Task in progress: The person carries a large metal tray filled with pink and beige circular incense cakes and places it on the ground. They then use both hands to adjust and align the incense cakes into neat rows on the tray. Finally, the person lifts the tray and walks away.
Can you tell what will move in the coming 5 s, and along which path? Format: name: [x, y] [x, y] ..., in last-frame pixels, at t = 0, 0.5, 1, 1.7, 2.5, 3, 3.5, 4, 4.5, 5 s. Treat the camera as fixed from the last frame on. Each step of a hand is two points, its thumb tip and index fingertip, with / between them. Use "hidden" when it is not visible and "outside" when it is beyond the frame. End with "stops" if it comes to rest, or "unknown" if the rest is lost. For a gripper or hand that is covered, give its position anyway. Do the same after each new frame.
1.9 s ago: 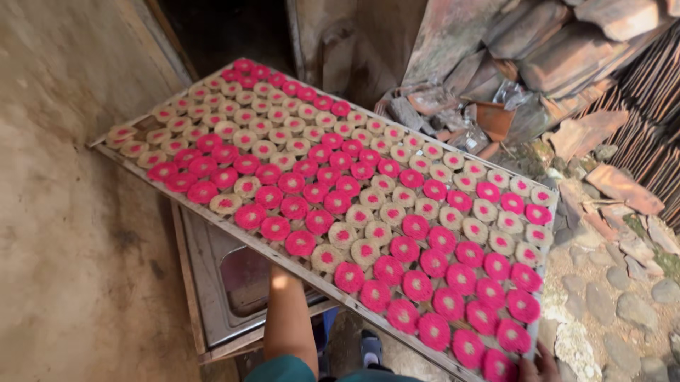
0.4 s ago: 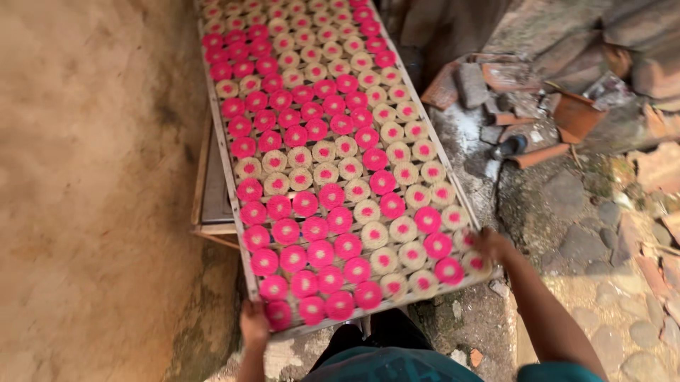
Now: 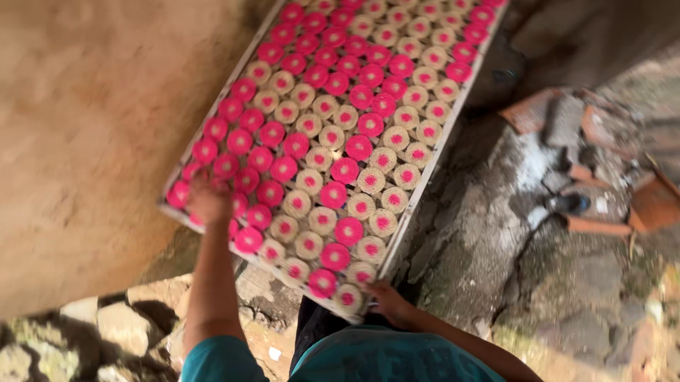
large rectangular tray of pink and beige cakes: [351, 106] [383, 55] [373, 21] stops
pink round cake with beige centre: [178, 194] [178, 194] [178, 194] [188, 129] [209, 133] stops
pink round cake with beige centre: hidden hidden [230, 100] [235, 99] [237, 87] stops
pink round cake with beige centre: hidden [194, 163] [194, 163] [211, 150] [225, 139] [224, 148] stops
pink round cake with beige centre: hidden hidden [226, 134] [226, 134] [242, 132] [235, 130] stops
pink round cake with beige centre: hidden hidden [231, 140] [231, 140] [231, 140] [231, 140] [231, 140] [246, 136] [256, 140] [257, 146]
pink round cake with beige centre: hidden hidden hidden [228, 166] [228, 166] [228, 166] [228, 166] [236, 168] [242, 169] [248, 171]
left hand: [233, 184]/[204, 174] [274, 230]/[265, 231] [240, 173]/[222, 174] [200, 132]/[185, 131] [206, 141]/[208, 144] [217, 153]/[209, 154] [235, 163]/[226, 159] [264, 145]/[245, 137] [234, 140]/[231, 138] [266, 170]/[243, 169]
right hand: [369, 282]/[366, 281] [368, 233]/[369, 240] [235, 115]/[229, 107] [232, 115]/[219, 100] [247, 130]/[241, 116] [249, 111]/[235, 96] [254, 105]/[246, 94] [274, 129]/[267, 118] [269, 108]/[267, 102] [280, 132]/[272, 128]

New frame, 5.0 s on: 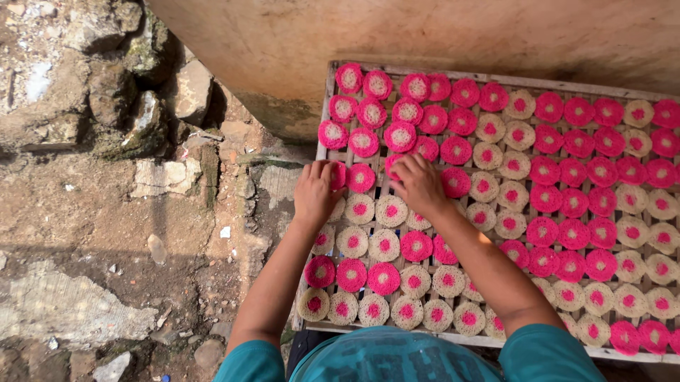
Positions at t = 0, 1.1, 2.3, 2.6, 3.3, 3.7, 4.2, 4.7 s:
pink round cake with beige centre: [334, 175] [324, 163] stops
beige round cake with pink centre: [319, 243] [319, 243] [312, 246] [310, 244] [301, 228] [305, 224] stops
beige round cake with pink centre: [353, 242] [353, 242] [353, 242] [337, 249] [339, 234] stops
pink round cake with beige centre: [320, 272] [320, 272] [320, 272] [320, 272] [320, 272] [320, 272] [300, 261] [303, 251]
pink round cake with beige centre: [352, 275] [352, 275] [352, 275] [352, 275] [352, 275] [352, 275] [325, 264] [336, 276]
beige round cake with pink centre: [313, 305] [313, 305] [313, 305] [313, 305] [313, 305] [313, 305] [313, 305] [298, 295]
left hand: [343, 189]/[332, 165] [327, 181]/[315, 164] [314, 247]/[300, 229] [318, 256]/[308, 232] [296, 222]/[294, 214] [301, 233]/[295, 212] [301, 267]/[301, 253] [308, 290]/[311, 269]
right hand: [390, 180]/[391, 170] [373, 183]/[381, 173] [362, 246]/[353, 236] [353, 253]/[346, 245] [354, 254]/[361, 235] [363, 237]/[368, 228] [345, 260]/[343, 257] [355, 288]/[362, 266]

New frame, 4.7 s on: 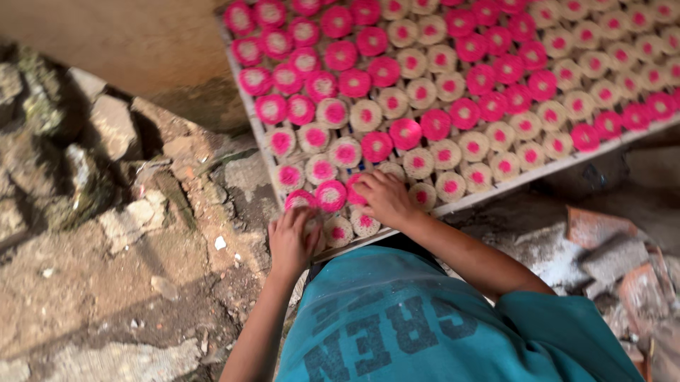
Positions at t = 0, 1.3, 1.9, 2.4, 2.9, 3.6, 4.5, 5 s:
beige round cake with pink centre: [310, 236] [312, 226] hidden hidden [297, 209] stops
left hand: [317, 227]/[311, 207] [321, 216]/[315, 205] [347, 214]/[323, 184] [358, 121]/[330, 90] [357, 1]/outside outside [365, 15]/outside [361, 12]/outside
right hand: [359, 207]/[357, 186] [363, 214]/[364, 197] [366, 215]/[363, 189] [359, 117]/[360, 73] outside outside outside [381, 24]/[384, 11]

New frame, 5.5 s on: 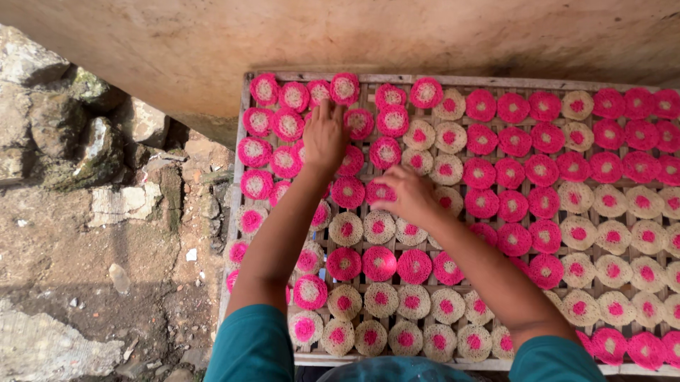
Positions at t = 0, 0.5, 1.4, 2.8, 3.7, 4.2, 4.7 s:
left hand: [350, 130]/[343, 114] [342, 144]/[334, 141] [340, 223]/[334, 207] [314, 254]/[316, 243] [318, 309]/[320, 296] [314, 354]/[317, 335] [304, 337]/[308, 323]
right hand: [376, 198]/[381, 173] [385, 166]/[382, 164] [365, 236]/[365, 213] [369, 244]/[368, 238] [348, 323]/[359, 307] [349, 347]/[357, 337] [337, 299]/[335, 289]

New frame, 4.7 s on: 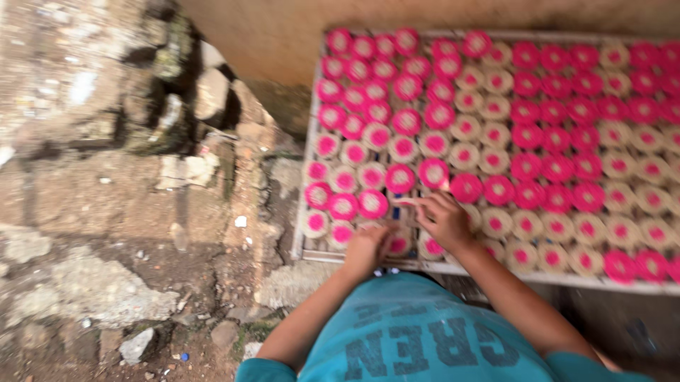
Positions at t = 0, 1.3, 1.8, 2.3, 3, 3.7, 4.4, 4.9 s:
left hand: [391, 238]/[394, 227] [484, 79]/[491, 51] [487, 69]/[489, 42] [523, 57]/[517, 50] [501, 78]/[488, 81] [474, 78]/[461, 76] [462, 109]/[464, 90] [470, 103]/[471, 94]
right hand: [419, 211]/[418, 202] [489, 77]/[505, 59] [515, 65]/[518, 54] [559, 60]/[566, 49] [524, 86]/[534, 80] [552, 85]/[560, 75] [500, 103]/[493, 97] [512, 117]/[510, 102]

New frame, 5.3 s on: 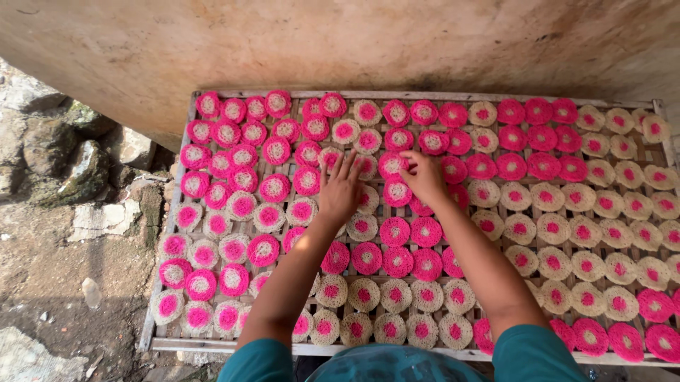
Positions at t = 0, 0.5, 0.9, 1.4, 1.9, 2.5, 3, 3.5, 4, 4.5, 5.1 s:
left hand: [364, 185]/[365, 159] [362, 203]/[361, 191] [328, 206]/[331, 184] [320, 175]/[315, 172] [326, 216]/[317, 202] [316, 255]/[315, 233] [316, 245]/[317, 231] [312, 289]/[312, 267] [311, 263]/[315, 258] [297, 335]/[303, 309] [317, 313]/[312, 275]
right hand: [403, 169]/[401, 155] [431, 160]/[425, 154] [366, 205]/[353, 199] [359, 181]/[361, 182] [349, 214]/[350, 211] [338, 261]/[339, 240] [336, 276]/[346, 258] [358, 276]/[357, 276] [322, 336]/[328, 316] [357, 298]/[356, 274] [360, 290]/[363, 266]

